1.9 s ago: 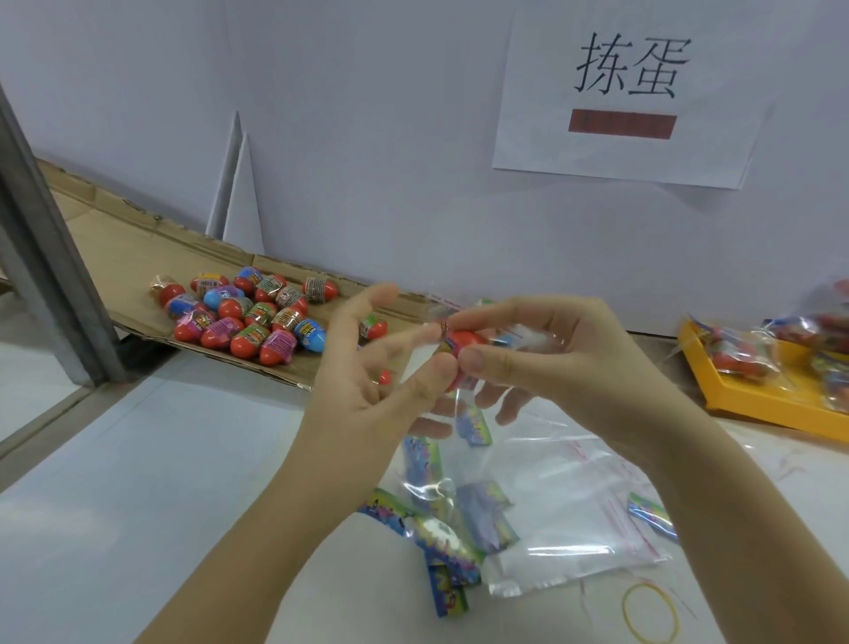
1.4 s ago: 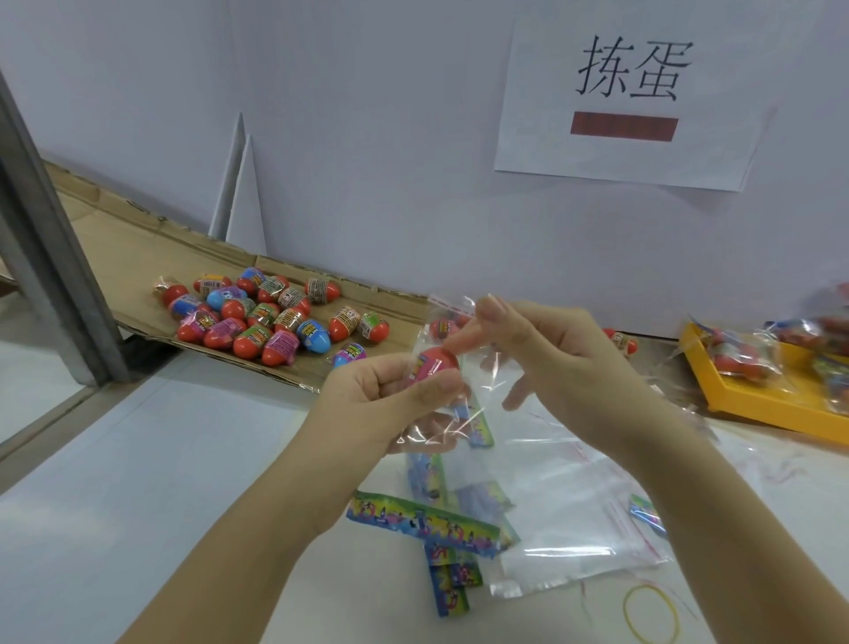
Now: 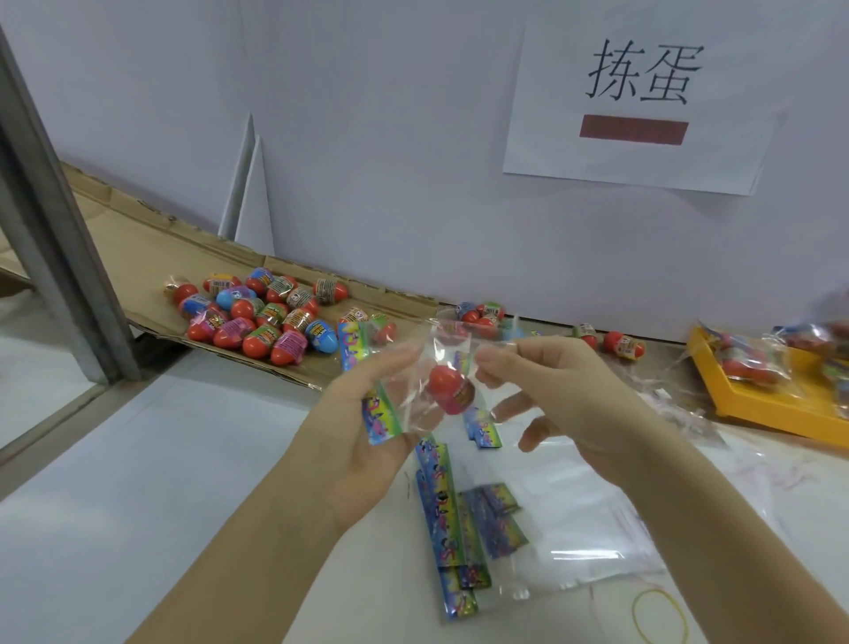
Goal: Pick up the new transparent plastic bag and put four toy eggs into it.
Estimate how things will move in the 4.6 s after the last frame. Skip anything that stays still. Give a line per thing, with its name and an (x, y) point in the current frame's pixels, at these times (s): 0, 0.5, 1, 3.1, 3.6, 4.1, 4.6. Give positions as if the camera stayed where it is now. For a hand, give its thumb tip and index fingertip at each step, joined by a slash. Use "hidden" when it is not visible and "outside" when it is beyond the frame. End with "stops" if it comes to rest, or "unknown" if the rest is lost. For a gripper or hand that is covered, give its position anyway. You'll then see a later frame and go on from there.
transparent plastic bag with colorful header: (422, 378) (433, 389) (439, 388) (442, 321) (410, 331) (395, 334) (278, 303)
red toy egg with pink wrapper: (450, 388) (433, 395) (446, 403) (439, 364) (406, 367) (386, 365) (269, 327)
left hand: (429, 365)/(437, 349) (416, 367)/(433, 369) (450, 346)/(471, 361) (429, 349)/(448, 341) (390, 331)/(412, 334) (386, 336)/(402, 336) (250, 291)/(281, 293)

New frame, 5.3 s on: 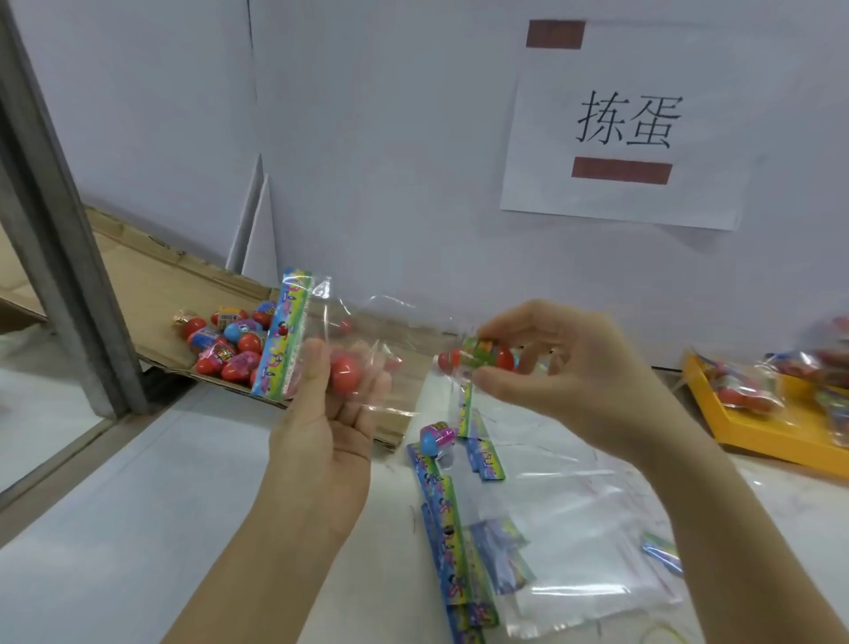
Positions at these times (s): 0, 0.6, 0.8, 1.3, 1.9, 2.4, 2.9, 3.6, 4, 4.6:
transparent plastic bag with colorful header: (356, 348) (378, 357) (372, 359) (358, 366) (361, 361) (343, 364) (347, 354) (423, 391) stops
red toy egg with pink wrapper: (344, 373) (391, 389) (376, 391) (370, 399) (373, 398) (342, 391) (348, 387) (448, 413) (433, 423) (424, 429)
red toy egg with green wrapper: (478, 357) (421, 347) (392, 354) (392, 356) (390, 355) (355, 351) (354, 340) (433, 376) (422, 386) (403, 391)
left hand: (325, 341)/(356, 348) (386, 360)/(395, 354) (371, 357)/(378, 345) (376, 365)/(378, 354) (386, 363)/(389, 347) (356, 354)/(355, 344) (341, 335)/(363, 332) (417, 396)/(412, 372) (423, 389)/(416, 354) (431, 408)/(429, 365)
right hand: (467, 378)/(475, 343) (413, 362)/(427, 345) (412, 364)/(408, 354) (412, 368)/(403, 355) (404, 362)/(403, 344) (428, 387)/(384, 365) (432, 389)/(387, 334) (511, 317)/(450, 341) (501, 297)/(435, 390) (491, 297)/(446, 317)

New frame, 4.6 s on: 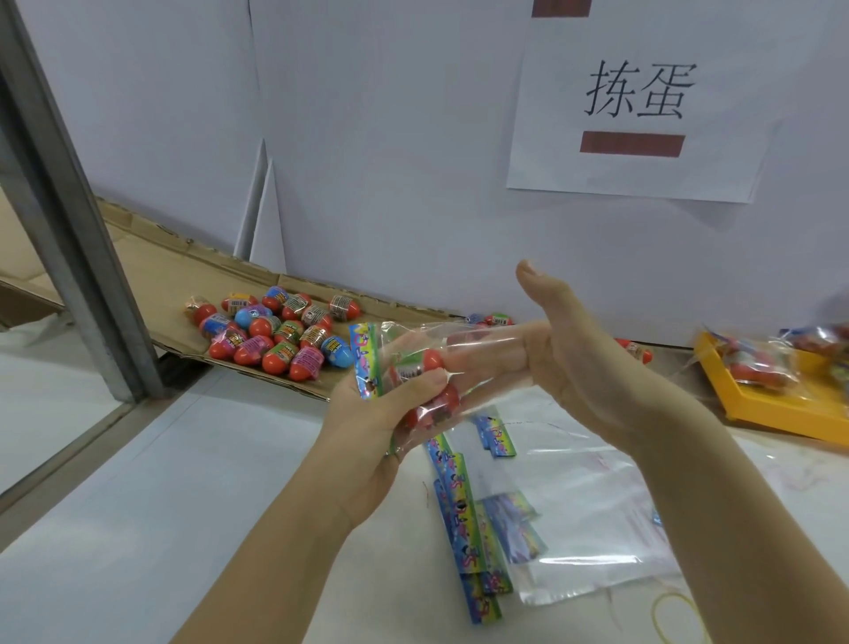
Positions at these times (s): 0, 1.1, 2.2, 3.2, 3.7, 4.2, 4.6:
transparent plastic bag with colorful header: (431, 372) (380, 353) (405, 373) (388, 369) (387, 372) (383, 370) (340, 344)
red toy egg with pink wrapper: (435, 405) (381, 380) (413, 411) (400, 404) (400, 408) (387, 409) (336, 381)
red toy egg with green wrapper: (414, 368) (364, 343) (378, 373) (366, 366) (363, 370) (349, 371) (294, 346)
blue toy egg with purple wrapper: hidden (472, 379) (444, 357) (413, 337) (420, 346) (407, 346) (348, 319)
left hand: (442, 384)/(439, 343) (380, 347)/(366, 323) (432, 378)/(424, 349) (417, 367)/(412, 336) (426, 377)/(426, 348) (418, 368)/(418, 343) (345, 328)/(348, 308)
right hand: (500, 271)/(454, 295) (472, 383)/(475, 354) (450, 365)/(457, 345) (427, 353)/(423, 324) (429, 356)/(421, 325) (431, 359)/(417, 337) (467, 305)/(455, 289)

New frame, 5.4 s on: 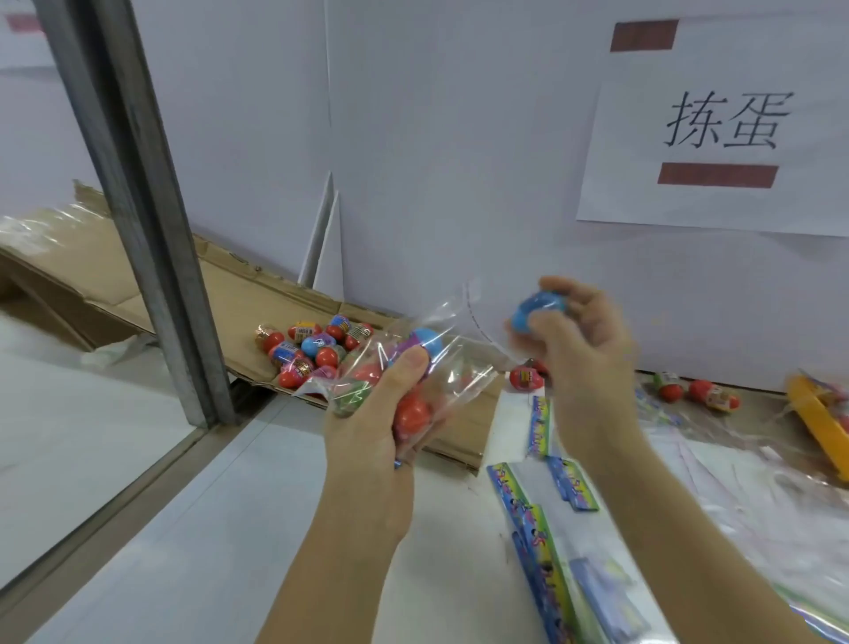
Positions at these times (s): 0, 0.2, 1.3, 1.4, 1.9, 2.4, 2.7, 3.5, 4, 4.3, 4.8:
transparent plastic bag with colorful header: (405, 374) (432, 379) (439, 393) (440, 386) (439, 390) (429, 375) (410, 370) (644, 528) (677, 552) (703, 573) (746, 633)
red toy egg with pink wrapper: (411, 416) (432, 428) (445, 437) (448, 433) (452, 438) (437, 424) (425, 408) (687, 562) (716, 588) (746, 609) outside
red toy egg with green wrapper: (356, 389) (379, 392) (402, 404) (404, 400) (406, 403) (387, 400) (367, 382) (634, 558) (662, 574) (691, 601) outside
blue toy egg with purple wrapper: (419, 347) (439, 357) (458, 370) (459, 365) (453, 359) (422, 350) (410, 340) (620, 485) (653, 506) (674, 525) (720, 568)
blue toy egg with blue wrapper: (540, 312) (551, 273) (488, 397) (492, 381) (487, 384) (461, 366) (448, 353) (660, 481) (705, 511) (727, 528) (780, 583)
left hand: (431, 369)/(424, 339) (450, 374)/(440, 341) (469, 384)/(472, 363) (472, 390)/(471, 364) (485, 398)/(472, 361) (456, 382)/(443, 347) (417, 351)/(434, 329) (600, 449)/(573, 420) (603, 461)/(630, 469) (698, 503)/(677, 489) (718, 517)/(694, 492)
right hand: (527, 307)/(546, 270) (540, 296)/(565, 237) (503, 383)/(495, 371) (507, 375)/(500, 361) (491, 385)/(501, 378) (519, 282)/(527, 277) (445, 359)/(445, 351) (671, 477)/(670, 458) (741, 492)/(735, 488) (740, 494)/(733, 488) (752, 522)/(722, 510)

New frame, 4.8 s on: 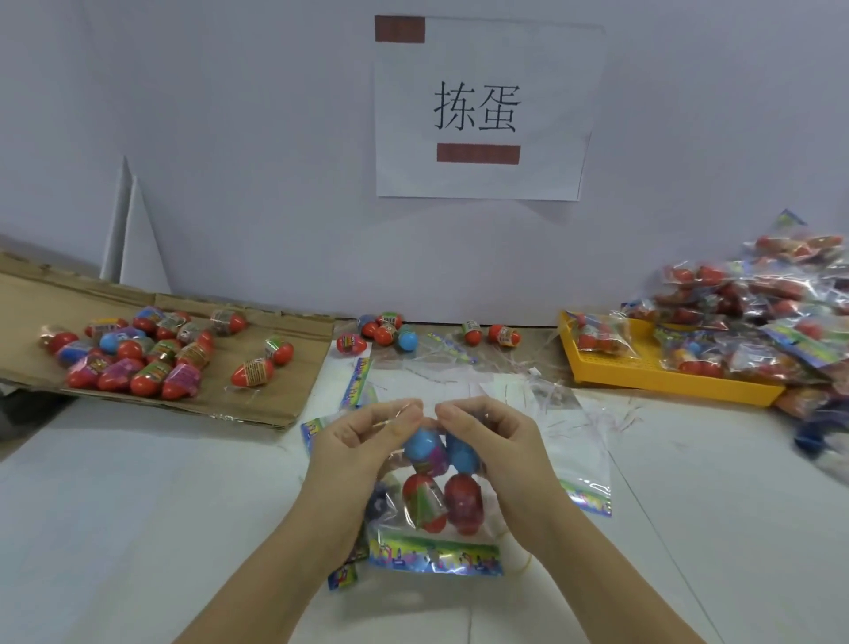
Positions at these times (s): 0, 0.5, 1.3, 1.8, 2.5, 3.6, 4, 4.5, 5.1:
transparent plastic bag with colorful header: (438, 491) (431, 518) (448, 545) (440, 542) (344, 466) (421, 469) (423, 459) (429, 465) (435, 462)
red toy egg with pink wrapper: (463, 503) (451, 532) (469, 555) (468, 556) (368, 476) (447, 489) (448, 480) (455, 486) (463, 480)
red toy egg with green wrapper: (424, 503) (415, 535) (432, 557) (430, 559) (333, 486) (408, 495) (409, 484) (414, 488) (424, 486)
blue toy egg with purple wrapper: (426, 451) (425, 482) (441, 498) (438, 499) (333, 441) (404, 442) (408, 433) (413, 436) (420, 437)
blue toy egg with blue wrapper: (462, 451) (454, 480) (469, 502) (464, 489) (361, 429) (443, 432) (447, 423) (451, 427) (456, 424)
left hand: (418, 415)/(424, 403) (408, 424)/(422, 395) (427, 445)/(420, 388) (417, 439)/(429, 410) (290, 398)/(297, 386) (377, 402)/(391, 389) (369, 405)/(381, 396) (380, 410)/(388, 400) (379, 419)/(377, 379)
right hand: (439, 412)/(432, 411) (438, 413)/(430, 392) (446, 402)/(447, 411) (465, 400)/(462, 409) (518, 435)/(505, 427) (455, 407)/(441, 398) (471, 389)/(463, 393) (474, 392)/(469, 393) (482, 394)/(476, 382)

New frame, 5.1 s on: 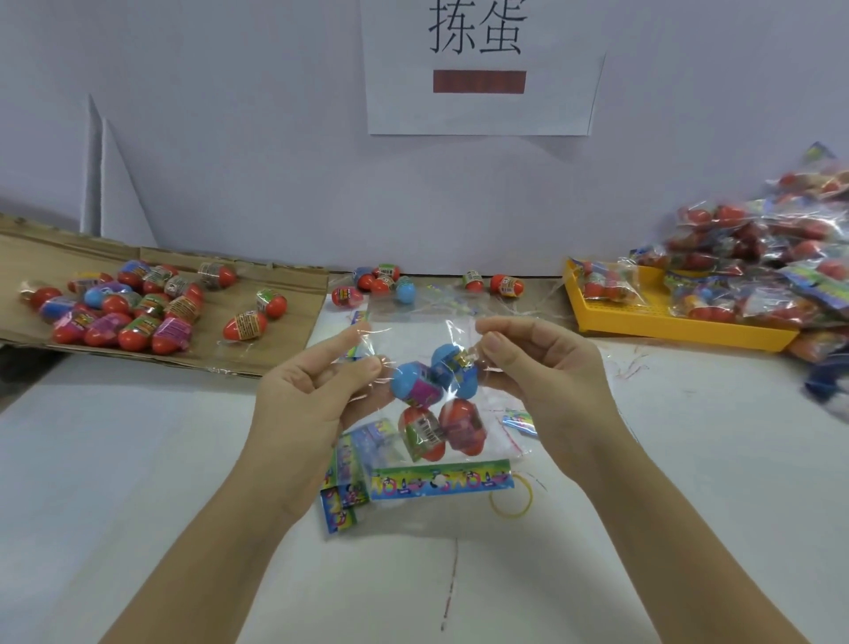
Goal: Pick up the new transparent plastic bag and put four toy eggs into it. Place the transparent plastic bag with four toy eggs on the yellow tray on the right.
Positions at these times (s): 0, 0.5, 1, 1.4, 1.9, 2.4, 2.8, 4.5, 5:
transparent plastic bag with colorful header: (432, 409) (441, 423) (454, 424) (465, 441) (461, 441) (461, 432) (464, 426) (586, 366) hidden
red toy egg with pink wrapper: (462, 426) (467, 432) (482, 435) (490, 445) (487, 446) (489, 436) (491, 431) (607, 370) hidden
red toy egg with green wrapper: (422, 433) (422, 438) (439, 446) (451, 464) (447, 463) (446, 452) (448, 444) (570, 364) hidden
blue toy egg with purple wrapper: (417, 384) (419, 386) (427, 401) (430, 421) (426, 415) (430, 397) (436, 387) (583, 322) hidden
blue toy egg with blue wrapper: (455, 370) (462, 372) (471, 382) (469, 393) (468, 393) (473, 376) (483, 368) (620, 318) hidden
left hand: (373, 366)/(371, 326) (356, 364)/(385, 386) (362, 402)/(379, 419) (383, 417)/(407, 443) (440, 434)/(396, 438) (438, 438)/(400, 399) (427, 421)/(408, 331) unknown
right hand: (482, 339)/(475, 326) (518, 344)/(494, 333) (520, 352)/(498, 344) (510, 353)/(490, 344) (508, 354)/(488, 344) (519, 314)/(503, 284) (493, 375)/(475, 348) (619, 328)/(620, 323) unknown

